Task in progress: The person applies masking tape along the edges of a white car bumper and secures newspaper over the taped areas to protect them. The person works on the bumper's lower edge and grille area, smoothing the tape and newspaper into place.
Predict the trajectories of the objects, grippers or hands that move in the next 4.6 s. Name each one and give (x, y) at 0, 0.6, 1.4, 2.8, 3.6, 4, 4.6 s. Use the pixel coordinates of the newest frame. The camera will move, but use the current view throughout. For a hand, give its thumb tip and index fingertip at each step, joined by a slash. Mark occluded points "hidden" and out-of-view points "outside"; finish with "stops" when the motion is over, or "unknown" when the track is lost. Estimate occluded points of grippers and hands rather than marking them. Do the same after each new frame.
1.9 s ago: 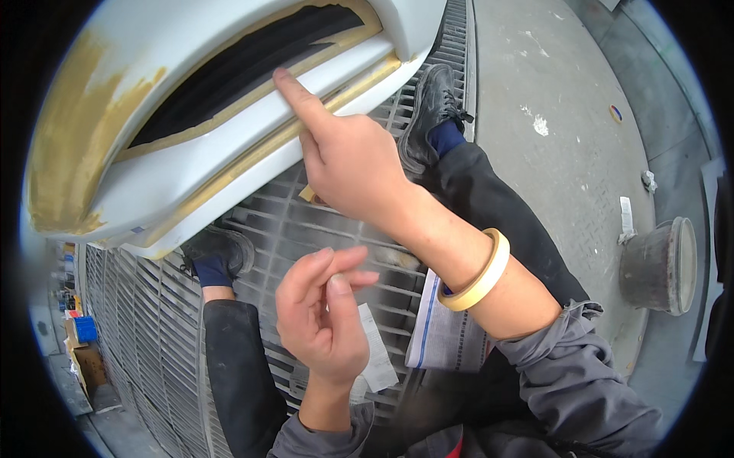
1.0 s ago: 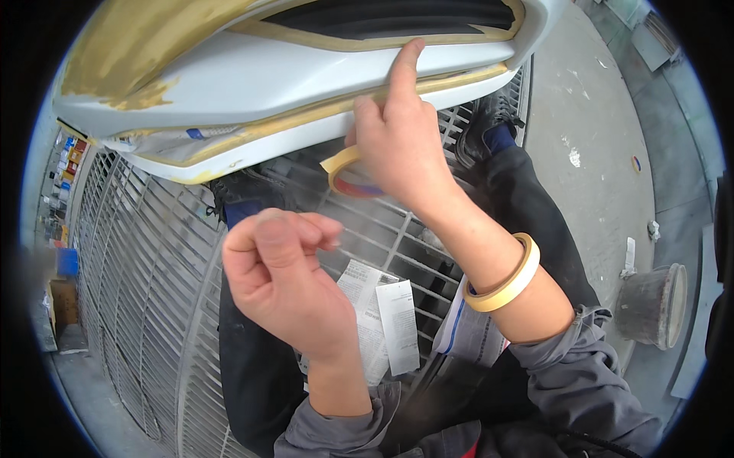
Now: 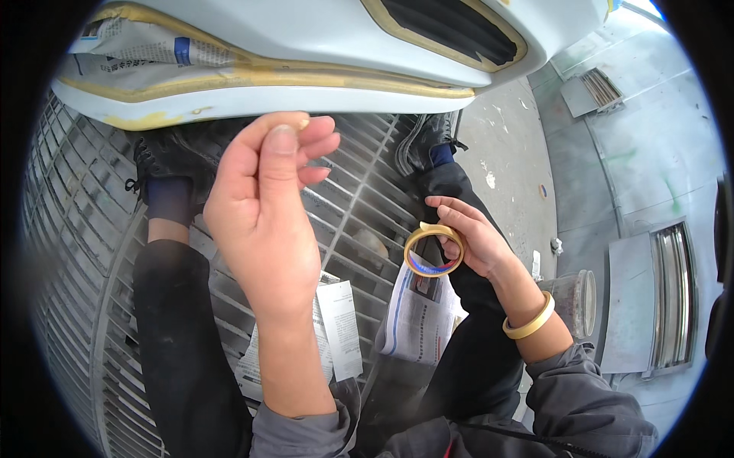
yellow masking tape roll with blue and red core: (434, 250) (443, 277) (410, 294) hidden hidden hidden (561, 72)
newspaper sheet with blue-framed photos: (287, 343) (287, 343) (293, 346) (504, 348) (420, 115) (390, 94) (540, 248)
left hand: (289, 122)/(298, 123) (289, 156)/(290, 151) (269, 314)/(245, 291) (362, 322)/(348, 253) (323, 30)/(299, 54) (306, 17)/(283, 30) (469, 129)/(446, 120)
right hand: (443, 199)/(429, 198) (447, 262)/(429, 243) (399, 310)/(389, 308) (532, 221)/(521, 225) (497, 125)/(476, 126) (485, 109)/(466, 110) (525, 146)/(519, 105)

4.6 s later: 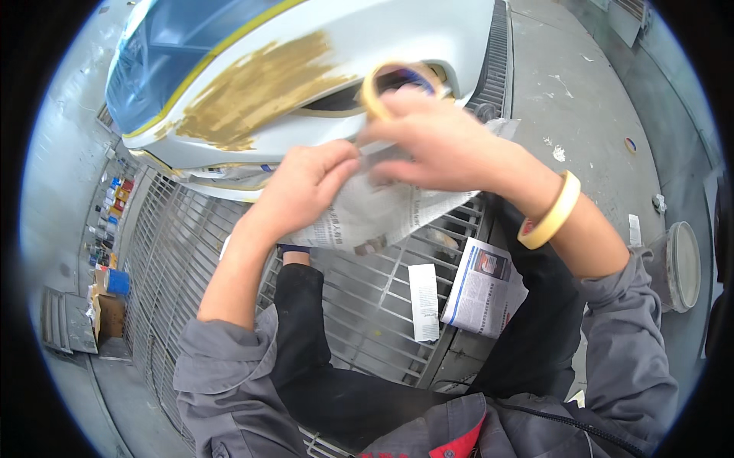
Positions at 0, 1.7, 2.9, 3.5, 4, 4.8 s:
yellow masking tape roll with blue and red core: (401, 89) (503, 181) hidden (471, 144) (481, 204) (478, 189)
newspaper sheet with blue-framed photos: (361, 206) (299, 259) (379, 141) (393, 177) (385, 175) (406, 164)
torn newspaper piece with black headline: hidden (517, 238) (454, 338) stops
left hand: (353, 166)/(352, 164) (268, 224)/(271, 227) (305, 133)/(306, 133) (346, 215)/(344, 198) (338, 216)/(334, 199) (360, 223)/(358, 210)
right hand: (388, 155)/(384, 133) (499, 206)/(504, 207) (449, 102)/(441, 105) (458, 151)/(454, 161) (457, 176)/(460, 189) (468, 165)/(466, 173)

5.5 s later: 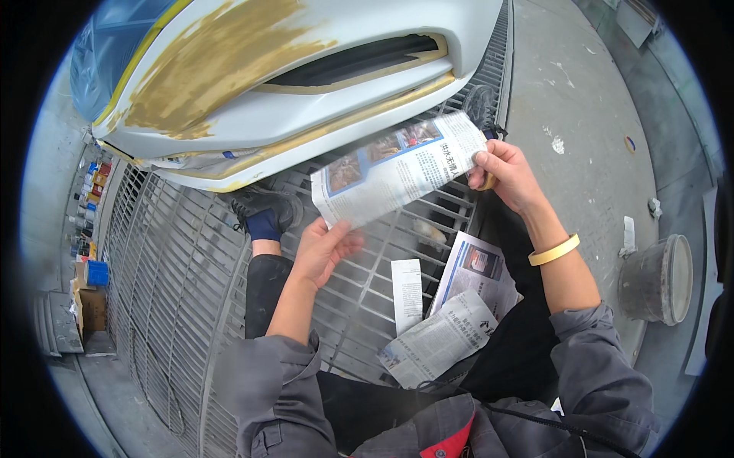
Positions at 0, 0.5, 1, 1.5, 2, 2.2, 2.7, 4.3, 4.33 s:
yellow masking tape roll with blue and red core: (486, 180) (468, 160) (465, 222) (442, 278) (440, 277) (462, 265) hidden (276, 46) (277, 46)
newspaper sheet with blue-framed photos: (398, 169) (383, 186) (367, 218) (363, 239) (373, 236) (396, 219) (298, 9) outside outside
left hand: (347, 222)/(351, 216) (321, 215)/(311, 197) (405, 245)/(397, 224) (408, 250)/(404, 238) (400, 249)/(393, 240) (342, 249)/(337, 241) (189, 139)/(195, 125) (245, 54)/(248, 55) (245, 57)/(247, 57)
right hand: (477, 155)/(476, 160) (445, 170)/(448, 171) (439, 228)/(439, 228) (439, 245)/(435, 241) (428, 248)/(428, 257) (453, 237)/(447, 241) (498, 57)/(483, 55) (295, 98)/(292, 116) (292, 97)/(288, 114)

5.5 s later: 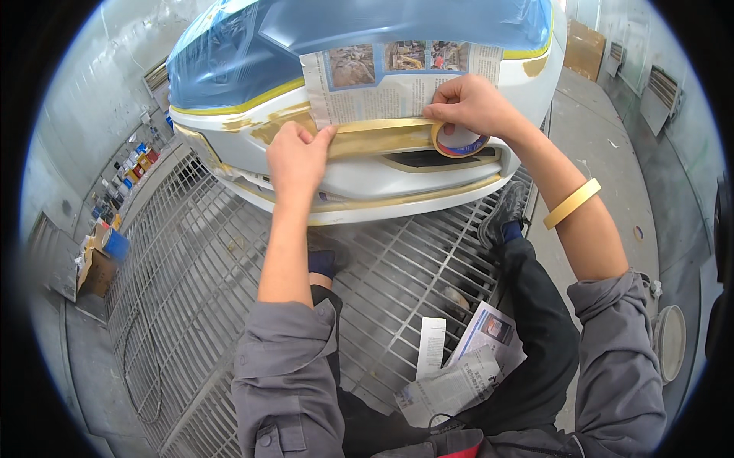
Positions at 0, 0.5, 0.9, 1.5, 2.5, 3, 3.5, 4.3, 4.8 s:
yellow masking tape roll with blue and red core: (460, 136) (498, 137) (502, 140) (523, 141) (526, 148) (503, 125) (539, 113) (514, 108) (538, 157)
newspaper sheet with blue-framed photos: (399, 82) (402, 84) (401, 81) (404, 79) (401, 85) (401, 85) (397, 85) (412, 88) (432, 146)
left hand: (325, 133)/(309, 143) (344, 126)/(326, 139) (361, 122)/(343, 131) (433, 118)/(414, 119) (469, 118)/(471, 124) (480, 114)/(481, 116) (486, 127)/(492, 116) (367, 131)/(387, 118) (415, 177)/(413, 168)
right hand: (427, 112)/(438, 120) (462, 118)/(467, 122) (468, 119)/(475, 117) (498, 120)/(497, 124) (499, 121)/(501, 123) (501, 136)/(499, 119) (507, 120)/(512, 111) (485, 129)/(482, 134) (510, 163)/(509, 165)

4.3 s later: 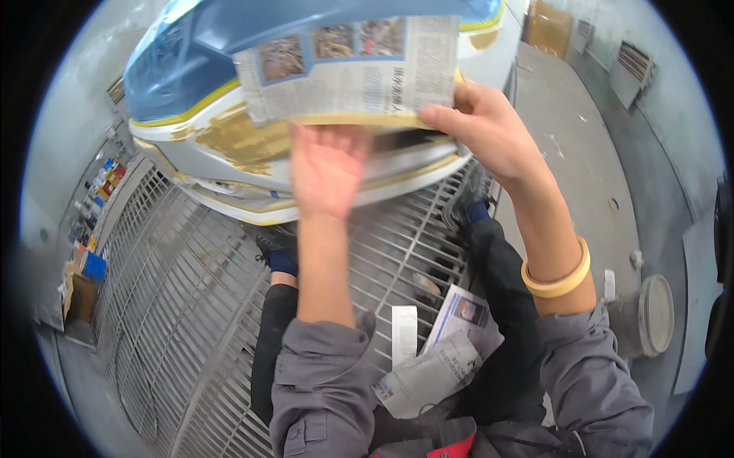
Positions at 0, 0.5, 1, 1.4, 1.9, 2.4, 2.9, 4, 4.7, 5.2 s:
yellow masking tape roll with blue and red core: (459, 79) (495, 131) (478, 145) (478, 149) (479, 161) (481, 164) (476, 167) (428, 165) (416, 168) (415, 168)
newspaper sheet with blue-framed photos: (350, 71) (379, 130) (357, 135) (352, 136) (360, 139) (361, 145) (364, 143) (378, 140) (394, 140) (403, 143)
left hand: (305, 121)/(327, 105) (362, 164)/(360, 154) (361, 157)/(354, 155) (370, 161)/(361, 157) (374, 160)/(365, 158) (373, 157)/(363, 157) (373, 155)/(363, 155) (356, 155)/(343, 155) (348, 162)/(341, 153) (329, 157)/(337, 151)
right hand: (426, 104)/(425, 110) (465, 139)/(464, 142) (443, 141)/(450, 141) (440, 141)/(449, 142) (445, 137)/(446, 142) (446, 138)/(450, 148) (438, 160)/(445, 141) (384, 182)/(388, 153) (376, 183)/(370, 157) (380, 185)/(371, 155)

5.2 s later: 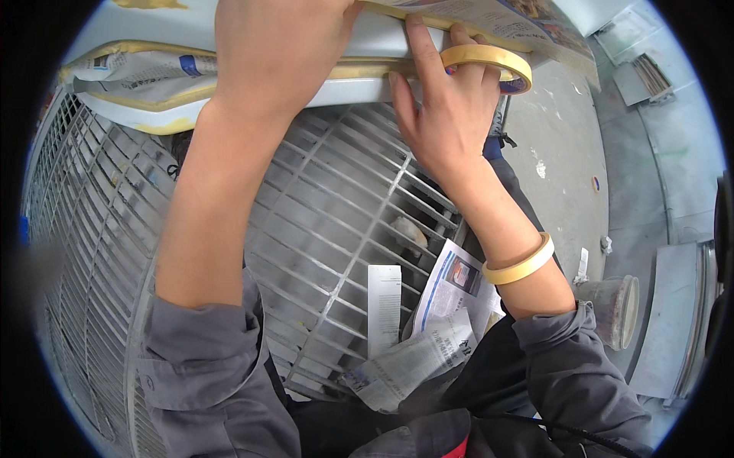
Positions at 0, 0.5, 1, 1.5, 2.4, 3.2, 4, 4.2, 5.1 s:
yellow masking tape roll with blue and red core: (487, 70) (488, 65) (480, 67) (474, 68) (459, 70) (453, 72) (470, 68) (513, 75) (546, 106)
newspaper sheet with blue-framed photos: (493, 21) (485, 32) (473, 31) (454, 21) (450, 17) (452, 21) (466, 6) (465, 16) (489, 43)
left hand: outside outside outside outside outside outside (338, 42)/(362, 5) (339, 63)/(359, 30) (535, 97)/(581, 68)
right hand: (401, 78)/(413, 20) (399, 82)/(410, 26) (391, 78)/(398, 20) (377, 74)/(396, 16) (359, 68)/(394, 12) (333, 68)/(383, 4) (388, 76)/(393, 16) (439, 84)/(449, 39) (512, 77)/(516, 63)

